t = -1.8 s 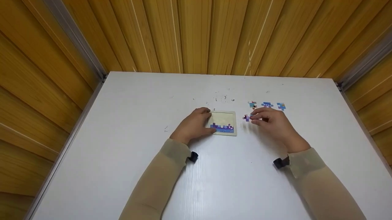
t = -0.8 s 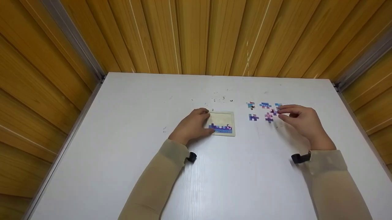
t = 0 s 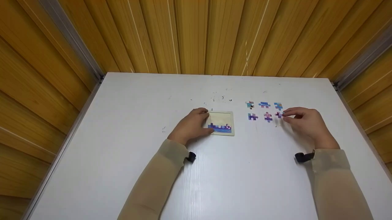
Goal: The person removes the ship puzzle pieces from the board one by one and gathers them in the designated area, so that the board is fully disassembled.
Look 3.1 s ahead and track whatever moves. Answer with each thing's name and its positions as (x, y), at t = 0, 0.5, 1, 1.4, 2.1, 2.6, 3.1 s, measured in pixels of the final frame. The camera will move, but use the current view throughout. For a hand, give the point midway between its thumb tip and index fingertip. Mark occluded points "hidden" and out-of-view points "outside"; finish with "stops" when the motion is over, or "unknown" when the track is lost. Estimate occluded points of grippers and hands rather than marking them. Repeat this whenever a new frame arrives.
right hand: (287, 118) (287, 121) (288, 121) (287, 121) (288, 121) (287, 118) (275, 113)

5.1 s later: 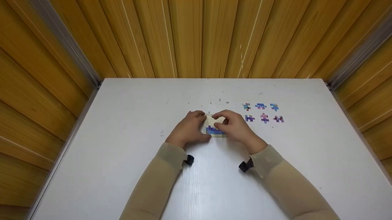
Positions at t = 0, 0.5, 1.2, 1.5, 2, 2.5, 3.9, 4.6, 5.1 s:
right hand: (217, 123) (213, 132) stops

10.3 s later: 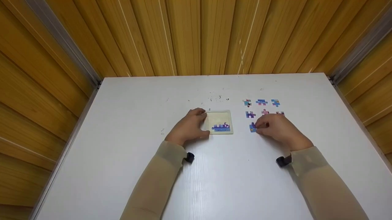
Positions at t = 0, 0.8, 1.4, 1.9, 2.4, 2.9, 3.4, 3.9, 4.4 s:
right hand: (259, 131) (260, 133) (251, 128) (238, 120) (230, 122) (226, 125) (223, 129) stops

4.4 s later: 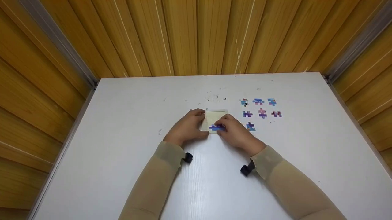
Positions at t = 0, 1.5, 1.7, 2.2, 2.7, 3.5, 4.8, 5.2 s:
blue edge puzzle piece with side tabs: (215, 128) (215, 127) (215, 128) (216, 127) (216, 127) (214, 124) (239, 117) (250, 116)
right hand: (220, 130) (219, 129) (219, 129) (219, 129) (220, 128) (220, 129) (246, 123) (258, 123)

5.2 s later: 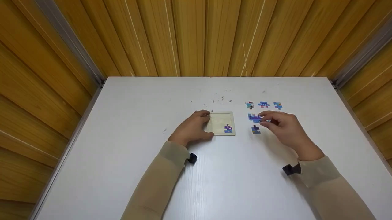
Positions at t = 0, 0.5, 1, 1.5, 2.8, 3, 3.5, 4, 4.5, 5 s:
blue edge puzzle piece with side tabs: (256, 119) (265, 121) (270, 121) (273, 124) (272, 131) (272, 131) (271, 131) (271, 131) (271, 131) hidden
right hand: (263, 126) (271, 127) (277, 125) (279, 129) (279, 136) (278, 136) (278, 132) (269, 126) (254, 115) (247, 114)

